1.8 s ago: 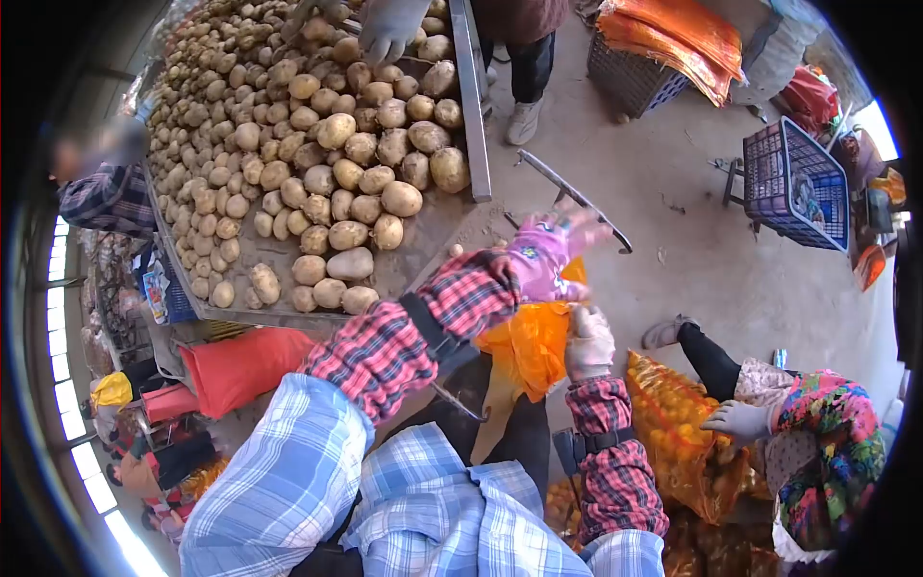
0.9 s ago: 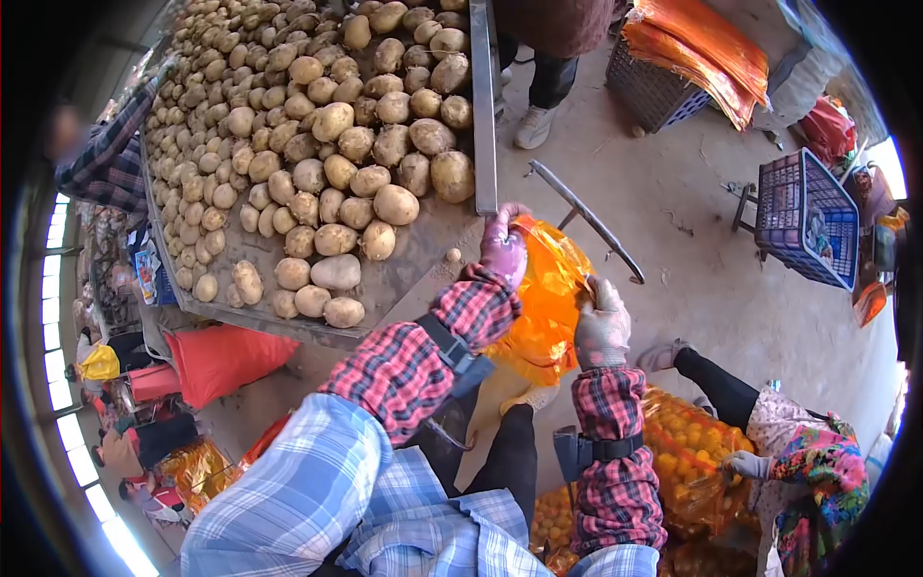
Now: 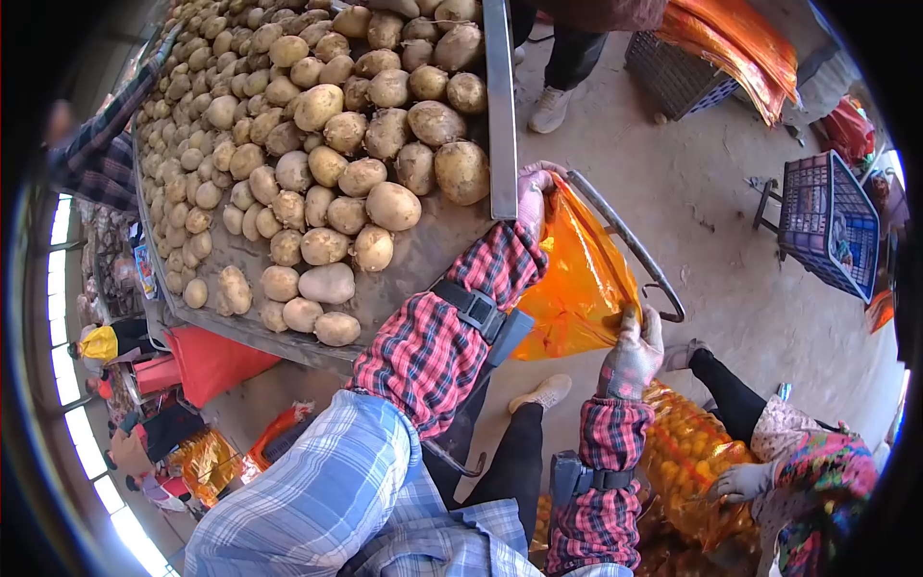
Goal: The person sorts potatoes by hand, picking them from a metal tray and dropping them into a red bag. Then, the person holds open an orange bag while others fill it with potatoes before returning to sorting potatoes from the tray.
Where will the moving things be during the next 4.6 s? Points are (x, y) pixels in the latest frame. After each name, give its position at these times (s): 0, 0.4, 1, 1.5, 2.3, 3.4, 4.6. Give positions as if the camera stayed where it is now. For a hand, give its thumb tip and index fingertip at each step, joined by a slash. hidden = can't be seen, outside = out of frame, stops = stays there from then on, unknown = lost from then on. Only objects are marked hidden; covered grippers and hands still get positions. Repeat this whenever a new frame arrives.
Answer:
orange plastic bag: (574, 277) (579, 284) (556, 304) (526, 326) (594, 356) (511, 340) (535, 357)
left hand: (544, 175)/(556, 169) (541, 177)/(551, 168) (492, 284)/(489, 269) (430, 321)/(431, 300) (499, 364)/(499, 347) (400, 393)/(379, 387) (418, 376)/(416, 377)
right hand: (630, 306)/(626, 300) (642, 294)/(641, 290) (569, 401)/(572, 383) (515, 436)/(514, 428) (553, 454)/(543, 447) (490, 454)/(478, 458) (509, 465)/(507, 459)

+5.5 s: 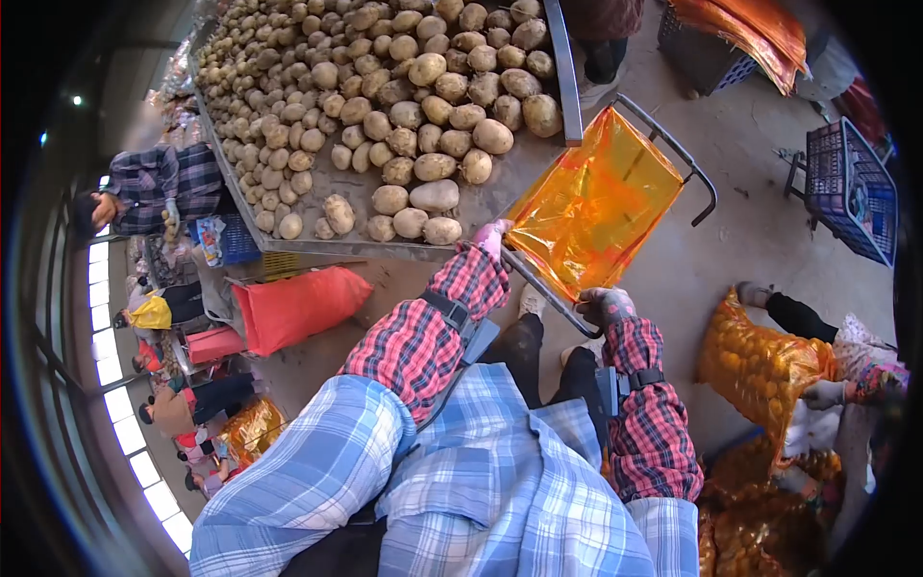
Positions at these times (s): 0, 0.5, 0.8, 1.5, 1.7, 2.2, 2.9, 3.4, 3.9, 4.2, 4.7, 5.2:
orange plastic bag: (593, 205) (563, 198) (552, 202) (526, 231) (512, 232) (355, 117) stops
metal bag stand: (668, 141) (662, 134) (656, 130) (627, 152) (626, 147) (653, 178) stops
left hand: (508, 217)/(516, 231) (507, 238)/(517, 242) (512, 250)/(514, 256) (469, 277)/(478, 280) (470, 274)/(481, 280) (323, 235)/(305, 201) (348, 168)/(351, 146) (382, 170)/(385, 145) (394, 183)/(399, 148) (377, 175)/(378, 151) (367, 134)/(384, 133) (364, 168)/(375, 163)
right hand: (582, 291)/(581, 292) (585, 288)/(584, 294) (667, 205)/(677, 202) (636, 161)/(634, 159) (629, 155)/(628, 138) (437, 151)/(446, 103) (407, 213)/(416, 175) (469, 123)/(477, 106) (471, 92)/(484, 56) (419, 108)/(433, 97) (385, 132)/(402, 120) (472, 131)/(458, 101)

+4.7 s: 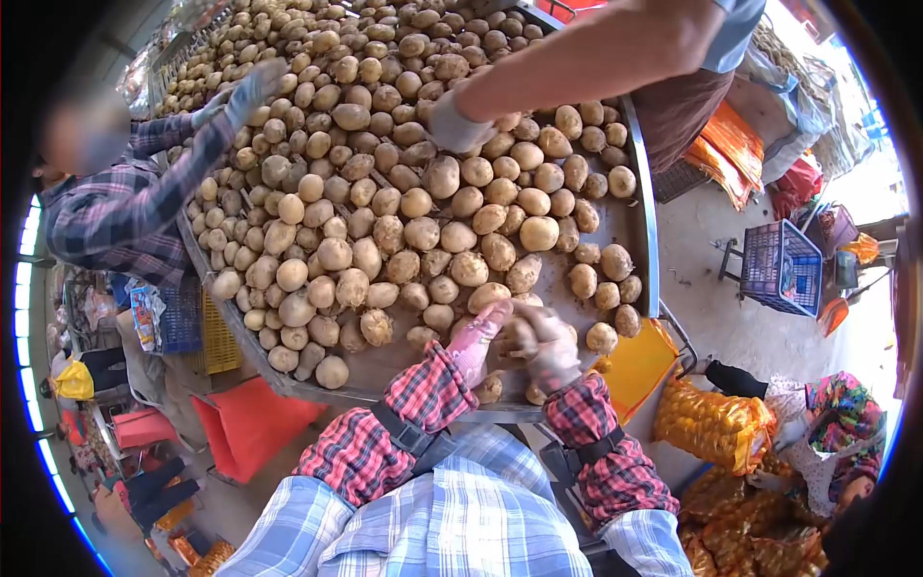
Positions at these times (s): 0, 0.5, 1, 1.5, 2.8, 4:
handful of small potatoes: hidden (484, 362) (503, 404) (430, 410) (385, 402) (329, 434)
knobbly muddy potato: hidden hidden hidden (435, 372) (378, 364) (316, 399)
left hand: (505, 311)/(516, 309) (491, 344)/(499, 337) (524, 359)/(539, 360) (441, 385)/(453, 367) (382, 373)/(396, 361) (319, 412)/(328, 388)
right hand: (528, 313)/(536, 297) (575, 304)/(563, 270) (539, 365)/(554, 333) (525, 197)/(525, 182) (470, 296)/(458, 275) (357, 358)/(353, 333)

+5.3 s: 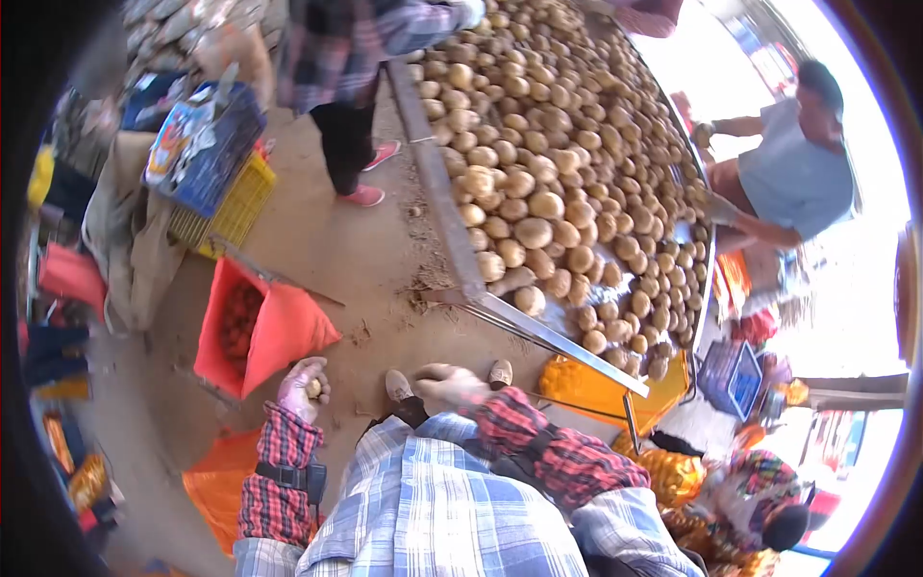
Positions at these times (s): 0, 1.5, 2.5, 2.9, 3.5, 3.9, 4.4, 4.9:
handful of small potatoes: (314, 388) (623, 317) (636, 340) (627, 334) (622, 337) (639, 342) (630, 343) (576, 352)
round pale potato: hidden hidden hidden hidden hidden (673, 343) (676, 347) (625, 359)
oval brown potato: hidden hidden hidden hidden (657, 322) (681, 320) (680, 330) (616, 336)
left hand: (314, 365)/(318, 361) (630, 329)/(627, 308) (645, 324)/(642, 322) (637, 316)/(630, 311) (633, 317)/(626, 313) (649, 323)/(648, 325) (639, 316)/(637, 319) (579, 325)/(580, 314)
right hand: (419, 386)/(415, 378) (649, 352)/(657, 339) (661, 329)/(663, 313) (667, 324)/(683, 309) (656, 328)/(664, 319) (686, 327)/(676, 317) (701, 330)/(678, 317) (636, 321)/(603, 329)

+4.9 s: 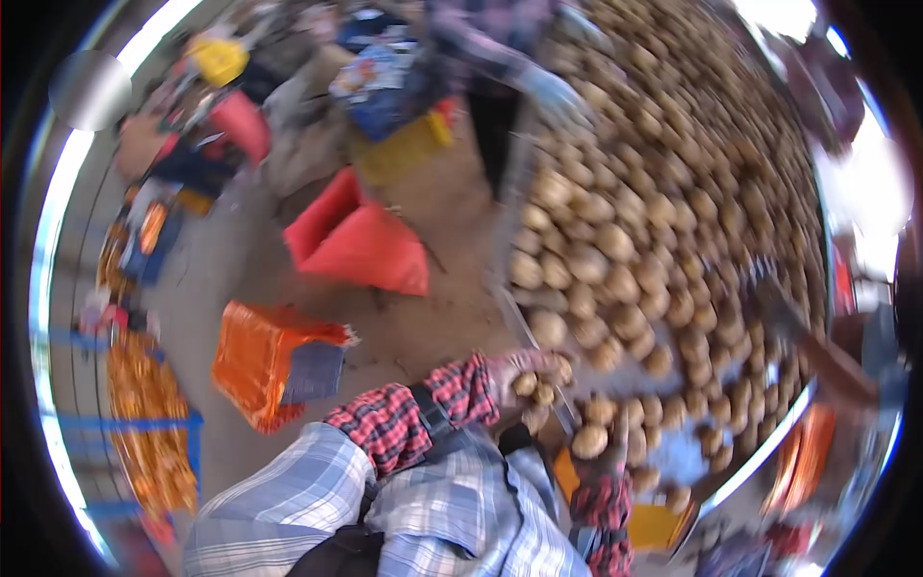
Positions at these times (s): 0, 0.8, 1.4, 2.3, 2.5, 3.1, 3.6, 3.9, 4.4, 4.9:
handful of small potatoes: (535, 387) (308, 369) (311, 373) (311, 343) (315, 361) (243, 253) (264, 239) (268, 230) hidden hidden
round pale potato: (590, 441) (301, 219) hidden hidden (333, 229) (297, 160) (317, 207) (350, 258) (352, 222) (479, 422)
oval brown potato: (598, 411) (331, 212) (402, 307) hidden hidden hidden hidden hidden hidden hidden
left hand: (552, 360)/(570, 357) (303, 353)/(312, 350) (302, 357)/(314, 354) (298, 341)/(313, 334) (304, 354)/(315, 348) (239, 246)/(242, 247) (258, 228)/(268, 227) (267, 214)/(269, 218) (291, 120)/(305, 122) (416, 271)/(428, 266)
right hand: (629, 410)/(593, 396) (340, 198)/(330, 209) (398, 289)/(396, 293) (350, 246)/(354, 246) (325, 217)/(328, 223) (298, 151)/(299, 149) (321, 192)/(319, 197) (349, 246)/(349, 252) (374, 207)/(364, 208) (503, 402)/(496, 396)

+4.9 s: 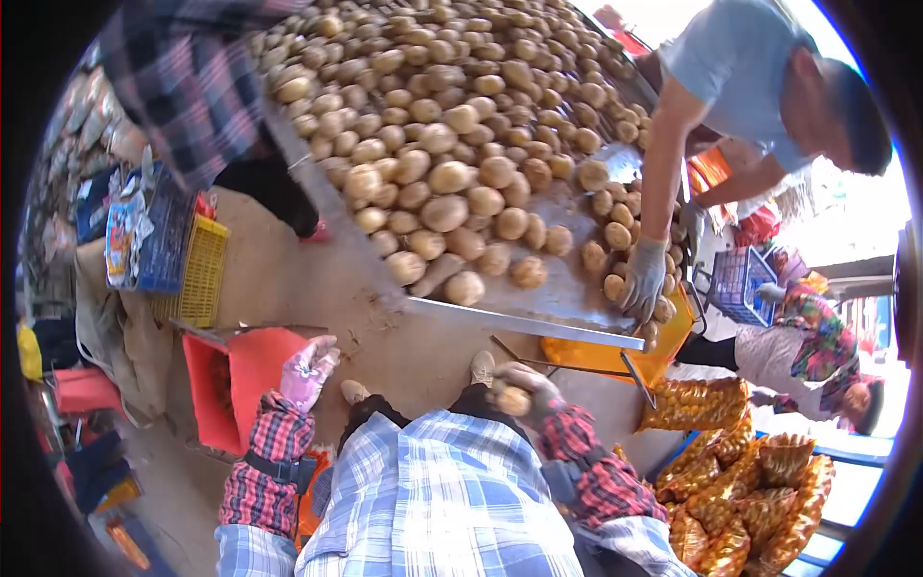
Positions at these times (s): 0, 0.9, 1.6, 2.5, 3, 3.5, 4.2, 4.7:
left hand: (331, 356)/(333, 342) (566, 291)/(570, 253) (571, 261)/(564, 219) (598, 242)/(598, 200) (575, 286)/(572, 236) (606, 289)/(610, 251) (609, 315)/(618, 280) (604, 268)/(610, 239)
right hand: (510, 368)/(498, 371) (621, 283)/(649, 272) (605, 256)/(616, 228) (670, 258)/(679, 242) (662, 267)/(661, 250) (651, 268)/(658, 245) (654, 267)/(664, 246) (645, 267)/(652, 240)

